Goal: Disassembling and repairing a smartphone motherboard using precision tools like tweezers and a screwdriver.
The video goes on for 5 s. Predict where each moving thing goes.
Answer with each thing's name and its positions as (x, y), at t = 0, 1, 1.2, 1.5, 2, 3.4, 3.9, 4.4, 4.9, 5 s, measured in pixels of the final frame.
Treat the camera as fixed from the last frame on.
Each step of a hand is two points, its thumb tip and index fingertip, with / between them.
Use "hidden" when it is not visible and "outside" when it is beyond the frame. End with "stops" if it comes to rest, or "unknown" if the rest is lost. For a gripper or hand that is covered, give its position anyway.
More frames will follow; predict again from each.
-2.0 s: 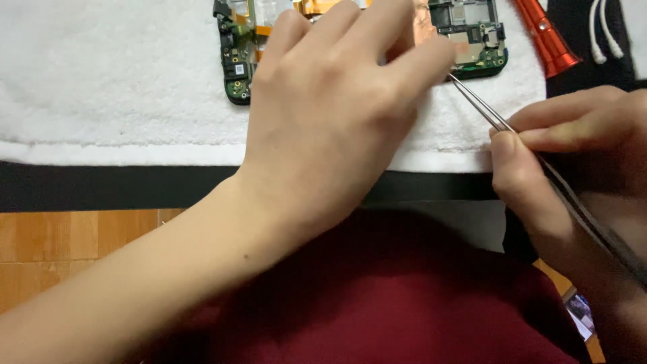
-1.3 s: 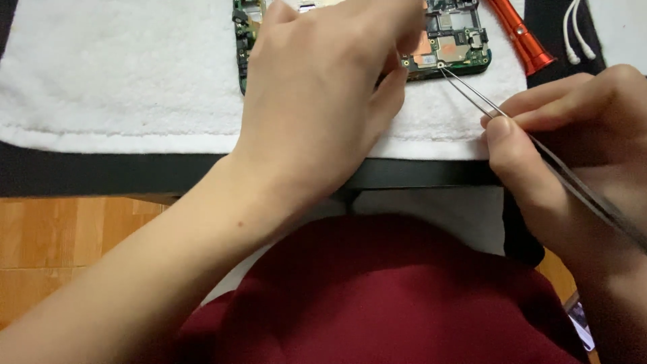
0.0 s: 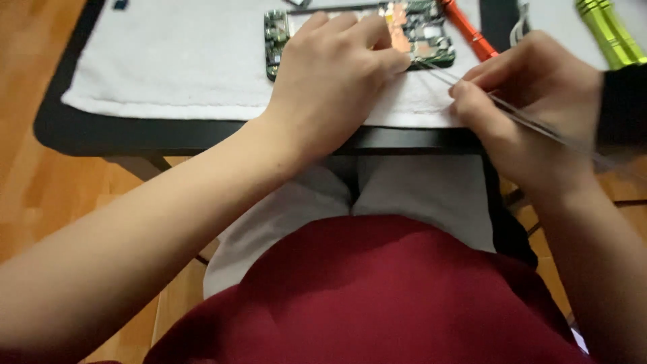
metal tweezers: (521, 117) (528, 115) (524, 116) (529, 112) (533, 108) (522, 114) (524, 111) (524, 112) (519, 122) (514, 123)
left hand: (387, 63)/(389, 73) (380, 64)/(385, 68) (383, 67)/(384, 71) (375, 64)/(394, 55) (378, 55)/(392, 51) (378, 56)/(392, 64) (372, 53)/(397, 56) (377, 59)/(397, 62) (363, 51)/(386, 68) (365, 48)/(384, 69)
right hand: (458, 85)/(478, 88) (443, 85)/(462, 86) (443, 85)/(461, 84) (446, 82)/(463, 80) (447, 75)/(464, 74) (444, 79)/(462, 80) (441, 81)/(459, 84) (441, 83)/(457, 85) (442, 84)/(463, 92) (440, 85)/(460, 94)

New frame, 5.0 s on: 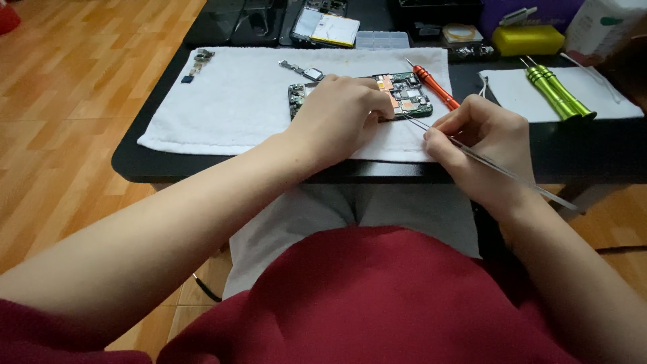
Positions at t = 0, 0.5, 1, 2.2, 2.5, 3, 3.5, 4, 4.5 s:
metal tweezers: (489, 164) (479, 170) (471, 176) (488, 167) (485, 168) (484, 166) (481, 134) (416, 111) (421, 113)
left hand: (368, 113)/(383, 128) (368, 114)/(384, 129) (361, 111)/(379, 102) (375, 116)/(395, 114) (374, 114)/(389, 126) (397, 108)/(398, 114) (390, 113)/(396, 101) (383, 113)/(386, 101) (355, 118)/(354, 117)
right hand: (427, 137)/(443, 143) (419, 140)/(431, 145) (415, 141)/(424, 146) (428, 134)/(439, 138) (427, 134)/(440, 139) (428, 134)/(441, 139) (442, 81)/(426, 82) (391, 108)/(422, 106) (392, 112)/(423, 108)

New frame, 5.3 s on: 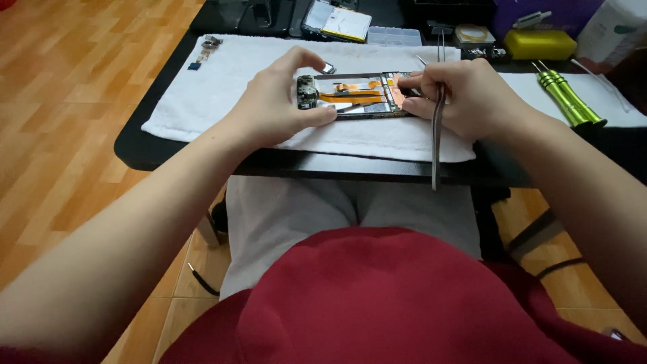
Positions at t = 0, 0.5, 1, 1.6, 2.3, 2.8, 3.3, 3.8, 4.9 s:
metal tweezers: (438, 111) (440, 111) (438, 110) (485, 59) (416, 55) (400, 46) (401, 48) (400, 50) (395, 59)
left hand: (330, 112)/(322, 69) (315, 116)/(315, 63) (312, 115)/(319, 64) (316, 114)/(321, 64) (318, 113)/(325, 77) (320, 109)/(323, 72) (321, 108)/(322, 68) (320, 110)/(323, 65) (303, 106)/(320, 104)
right hand: (407, 105)/(438, 106) (405, 105)/(439, 107) (408, 107)/(439, 106) (446, 14)/(423, 35) (348, 77)/(352, 90) (353, 52)/(351, 82) (357, 50)/(354, 82) (356, 52)/(354, 83) (355, 55)/(354, 88)

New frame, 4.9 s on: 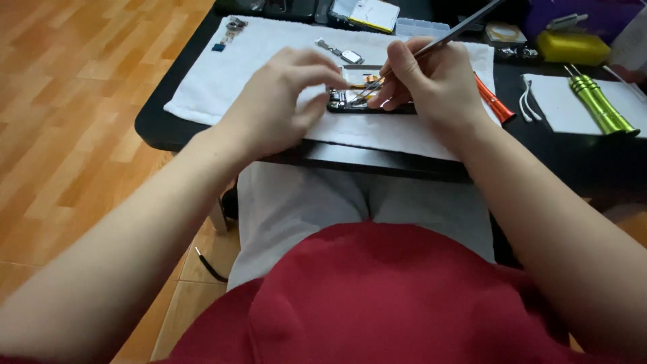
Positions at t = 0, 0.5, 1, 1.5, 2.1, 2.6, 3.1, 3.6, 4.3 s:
metal tweezers: (429, 50) (432, 47) (435, 47) stops
left hand: (327, 93)/(346, 92) (321, 111)/(349, 103) (323, 108)/(348, 103) (341, 104)/(341, 105) (343, 98)/(347, 105) (340, 95)/(347, 106) (343, 96)/(347, 104) (334, 94)/(339, 100) (327, 109)/(346, 99)
right hand: (388, 43)/(382, 77) (388, 46)/(381, 75) (392, 43)/(385, 76) (408, 34)/(396, 66) (410, 36)/(396, 67) (412, 35)/(398, 66) (408, 35)/(396, 66) (399, 39)/(391, 72) (399, 37)/(390, 68)

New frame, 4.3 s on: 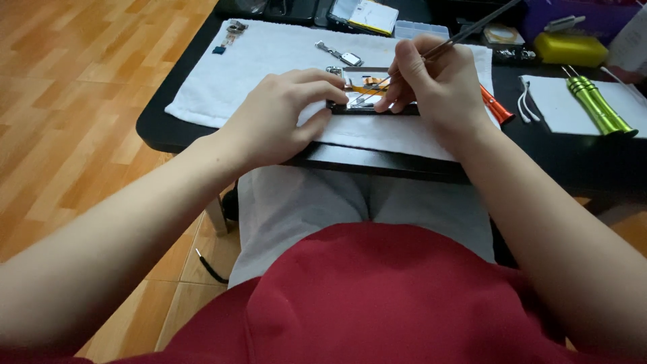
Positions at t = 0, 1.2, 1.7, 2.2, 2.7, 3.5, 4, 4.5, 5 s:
metal tweezers: (437, 52) (440, 50) (449, 45) (451, 45) (444, 47) stops
left hand: (327, 115)/(346, 104) (312, 88)/(327, 90) (319, 85)/(339, 91) (317, 91)/(343, 94) (316, 81)/(341, 79) (312, 81)/(341, 80) (317, 83)/(344, 84) (316, 84)/(343, 86) (312, 89)/(344, 90)
right hand: (398, 45)/(389, 74) (395, 47)/(386, 77) (400, 44)/(389, 67) (395, 52)/(383, 61) (390, 56)/(382, 65) (392, 55)/(383, 66) stops

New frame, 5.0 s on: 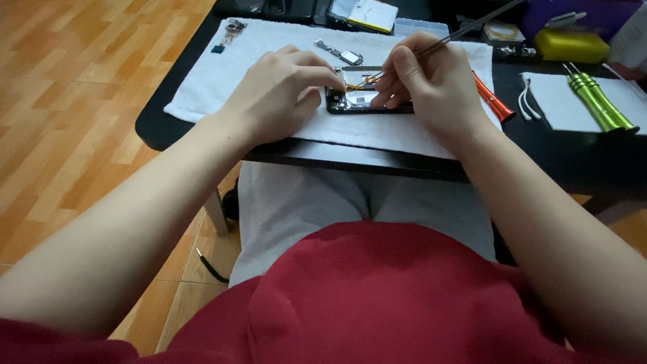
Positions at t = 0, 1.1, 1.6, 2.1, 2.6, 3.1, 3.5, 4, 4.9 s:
metal tweezers: (438, 44) (439, 44) (432, 46) (423, 51) (424, 51) (424, 51) (427, 50) (425, 50) (421, 54)
left hand: (310, 90)/(342, 90) (313, 96)/(343, 94) (332, 102)/(342, 99) (333, 106)/(345, 107) (336, 109)/(348, 110) (336, 109)/(348, 110) (339, 113)/(348, 114) (339, 112)/(348, 114) (337, 105)/(348, 116)

